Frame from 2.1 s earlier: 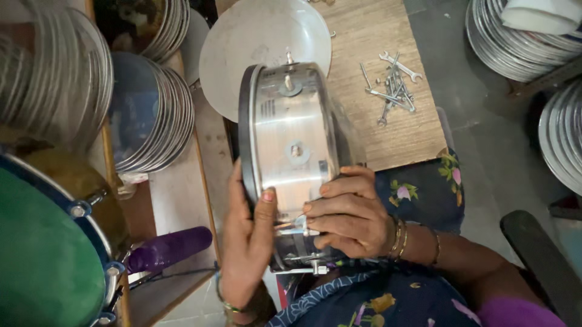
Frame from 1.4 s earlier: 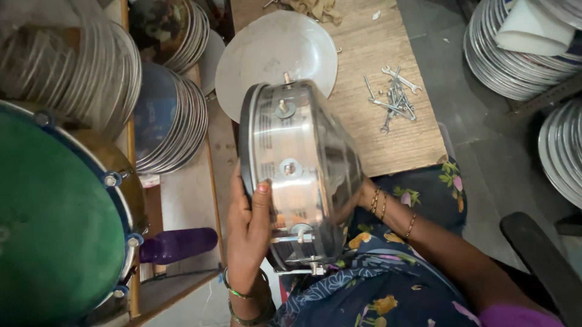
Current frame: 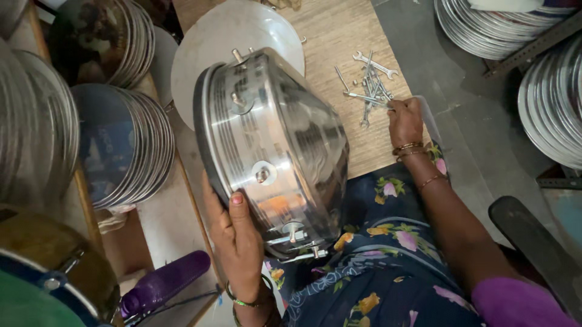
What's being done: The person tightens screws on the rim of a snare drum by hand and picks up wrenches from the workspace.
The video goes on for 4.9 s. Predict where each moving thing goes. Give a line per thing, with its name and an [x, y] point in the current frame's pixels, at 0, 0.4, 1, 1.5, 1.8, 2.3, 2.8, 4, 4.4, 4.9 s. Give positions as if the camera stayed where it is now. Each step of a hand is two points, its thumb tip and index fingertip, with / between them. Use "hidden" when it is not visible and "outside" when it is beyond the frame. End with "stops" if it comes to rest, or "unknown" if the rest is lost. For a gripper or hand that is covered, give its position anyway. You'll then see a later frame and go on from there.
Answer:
steel drum with black rim: [269, 154] [277, 157] [271, 166] [270, 173] [271, 179] [272, 178] [276, 173] [270, 165] [280, 158] [281, 158]
steel hook bolt: hidden hidden [380, 77] [285, 125] hidden hidden hidden [252, 172] [260, 169] [265, 162]
left hand: [235, 194]/[210, 171] [247, 190]/[224, 158] [246, 192]/[224, 155] [249, 191]/[221, 152] [251, 191]/[221, 152] [260, 187]/[221, 158] [268, 190]/[241, 157] [247, 187]/[193, 160] [260, 181]/[191, 158] [263, 179]/[233, 184]
right hand: [389, 112]/[389, 103] [383, 108]/[383, 103] [399, 76]/[397, 72] [321, 131]/[312, 101] [247, 194]/[210, 171] [254, 188]/[203, 182] [245, 181]/[228, 174] [405, 67]/[403, 59] [380, 102]/[376, 96] [373, 110]/[374, 105]

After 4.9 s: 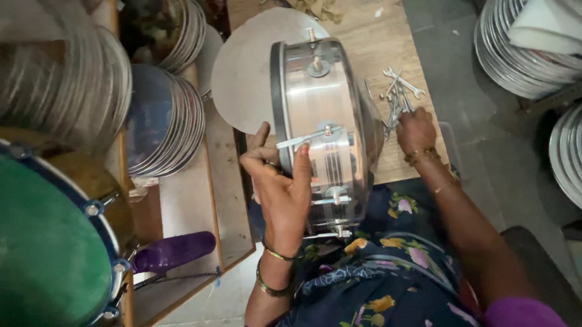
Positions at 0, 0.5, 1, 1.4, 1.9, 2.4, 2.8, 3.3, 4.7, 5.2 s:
small steel nut: hidden [397, 102] [351, 126] [341, 133] [345, 133] [347, 136] [347, 132] stops
left hand: [303, 152]/[275, 153] [303, 150]/[275, 146] [300, 152]/[271, 144] [299, 157]/[279, 149] [303, 163]/[285, 139] [299, 162]/[285, 140] [306, 164]/[292, 138] [310, 163]/[299, 135] stops
right hand: [400, 124]/[402, 119] [399, 109]/[400, 96] [354, 132]/[355, 115] [342, 137]/[339, 121] [344, 135]/[342, 121] [343, 144]/[348, 123] [344, 140]/[349, 122] [348, 134]/[349, 123] [351, 134]/[352, 121] [357, 133]/[355, 127]

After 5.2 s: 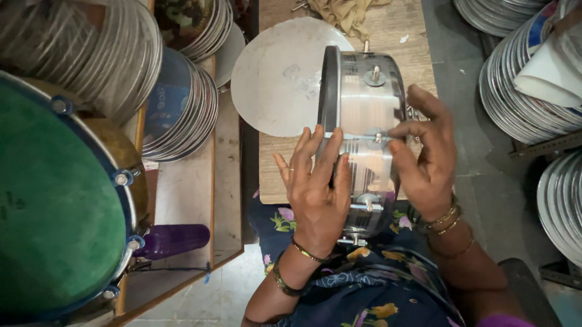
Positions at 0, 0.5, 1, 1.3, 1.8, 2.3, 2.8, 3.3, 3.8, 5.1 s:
steel drum with black rim: [362, 144] [360, 144] [360, 146] [361, 147] [361, 145] [361, 144] [343, 138] [342, 140] [338, 138] [362, 138]
small steel nut: [387, 139] [391, 140] [390, 141] [389, 141] [389, 141] [391, 138] [392, 126] [393, 127] [396, 118] [398, 139]
left hand: [344, 163]/[340, 133] [342, 163]/[338, 133] [343, 163]/[338, 133] [343, 163]/[339, 133] [344, 164]/[340, 134] [347, 161]/[342, 132] [345, 155]/[328, 126] [344, 152]/[327, 125] [344, 153]/[327, 126] [353, 159]/[336, 126]
right hand: [393, 140]/[392, 134] [416, 148]/[396, 135] [433, 155]/[399, 130] [434, 163]/[399, 129] [432, 159]/[396, 127] [384, 141]/[391, 132] [392, 126]/[396, 122] [385, 131]/[396, 123] [401, 128]/[403, 116] [391, 143]/[399, 132]

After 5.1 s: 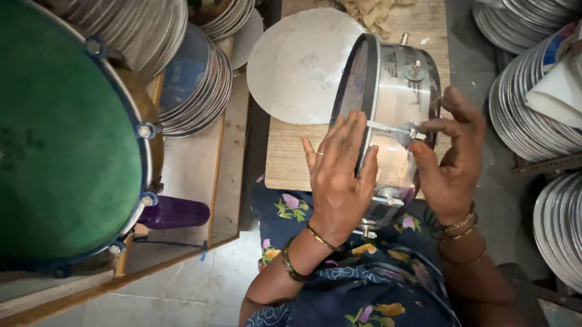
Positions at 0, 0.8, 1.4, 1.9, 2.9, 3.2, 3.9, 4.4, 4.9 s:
steel drum with black rim: [387, 130] [392, 132] [395, 131] [393, 128] [390, 129] [391, 134] [382, 153] [323, 166] [330, 153]
steel hook bolt: [392, 129] [391, 126] [395, 128] [393, 129] [385, 123] [384, 129] [354, 201] [315, 218] [331, 229]
small steel nut: [421, 136] [419, 132] [424, 136] [423, 139] [415, 133] [414, 138] [377, 211] [331, 224] [348, 236]
left hand: [373, 151]/[362, 115] [375, 152]/[354, 112] [379, 151]/[358, 114] [377, 152]/[358, 115] [370, 145]/[349, 108] [367, 151]/[348, 115] [361, 131]/[357, 106] [305, 151]/[298, 133] [314, 167]/[304, 138]
right hand: [414, 139]/[423, 129] [412, 137]/[421, 127] [416, 141]/[426, 127] [415, 142]/[427, 131] [413, 132]/[420, 125] [409, 138]/[417, 131] [408, 203]/[409, 187] [377, 172]/[361, 171] [377, 154]/[359, 152]

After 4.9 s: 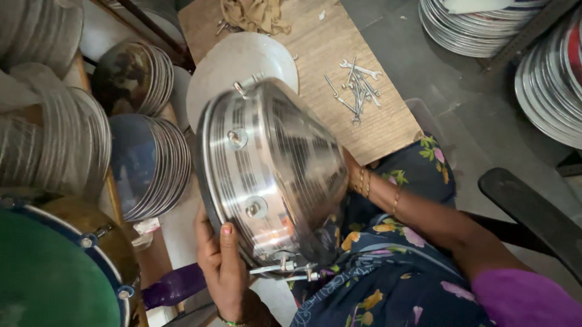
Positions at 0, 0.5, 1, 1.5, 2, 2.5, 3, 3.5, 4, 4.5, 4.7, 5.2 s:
steel drum with black rim: [271, 178] [274, 170] [277, 160] [274, 166] [279, 162] [262, 178] [264, 168] [265, 167] [268, 167] [270, 172] [269, 168] [272, 162]
steel hook bolt: [272, 268] [296, 260] [296, 254] [289, 253] [295, 237] [281, 247] [292, 229] [294, 232] [292, 234] [287, 243] [290, 254] [295, 237]
small steel nut: [291, 266] [313, 258] [313, 251] [307, 249] [313, 233] [297, 244] [308, 224] [308, 230] [308, 232] [302, 239] [304, 237] [309, 232]
steel hook bolt: hidden hidden hidden hidden [354, 82] [236, 176] [226, 176] [223, 180] [251, 175] [265, 183] [263, 189] [263, 188]
left hand: [226, 226]/[214, 199] [247, 224]/[226, 200] [245, 206]/[225, 183] [246, 196]/[230, 170] [260, 181]/[239, 164] [251, 198]/[211, 173] [256, 190]/[224, 161] [264, 190]/[231, 163] [267, 186]/[219, 157] [261, 193]/[219, 162] [259, 197]/[202, 174] [258, 198]/[218, 174]
right hand: [330, 142]/[314, 149] [323, 123]/[310, 134] [382, 114]/[378, 107] [368, 118]/[365, 115] [353, 86]/[351, 53] [249, 188]/[217, 162] [235, 185]/[203, 163] [238, 193]/[203, 175] [256, 183]/[241, 168] [315, 115]/[311, 96] [380, 80]/[377, 71] [387, 127]/[386, 119]

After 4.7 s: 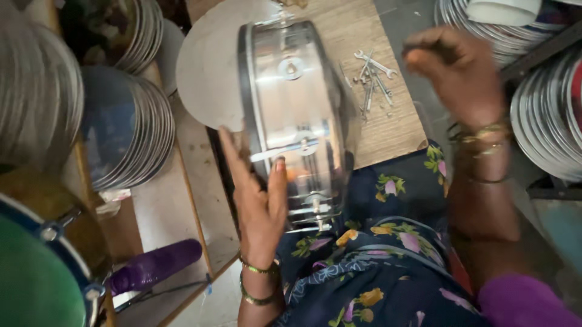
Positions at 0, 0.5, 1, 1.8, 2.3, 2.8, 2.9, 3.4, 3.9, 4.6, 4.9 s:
steel drum with black rim: [295, 127] [295, 124] [297, 126] [310, 122] [312, 125] [306, 125] [304, 125] [300, 123] [304, 125] [298, 128] [296, 129]
steel hook bolt: [307, 223] [310, 207] [312, 206] [319, 209] [318, 212] [312, 216] stops
small steel nut: [324, 207] [326, 203] [329, 203] [335, 208] [333, 212] [327, 215] stops
steel hook bolt: [285, 150] [281, 152] [290, 144] [313, 148] [314, 147] [306, 152] stops
small steel nut: hidden hidden [382, 94] [357, 142] [350, 141] [348, 149] [346, 151] [347, 147] [349, 148] [341, 149] [337, 149]
left hand: [278, 159]/[218, 124] [275, 161]/[231, 129] [287, 155]/[247, 142] [305, 160]/[274, 161] [306, 164]/[276, 155] [299, 168]/[269, 155] [297, 169]/[267, 156] [298, 169]/[267, 157] [299, 172]/[266, 162] stops
right hand: [415, 56]/[413, 46] [390, 117]/[391, 109] [381, 100]/[386, 94] [356, 146]/[363, 132] [350, 148]/[359, 135] [346, 159]/[351, 142] [343, 160]/[349, 142] [344, 153]/[350, 137] [343, 148]/[350, 137] [337, 156]/[343, 141] [367, 179]/[347, 140]

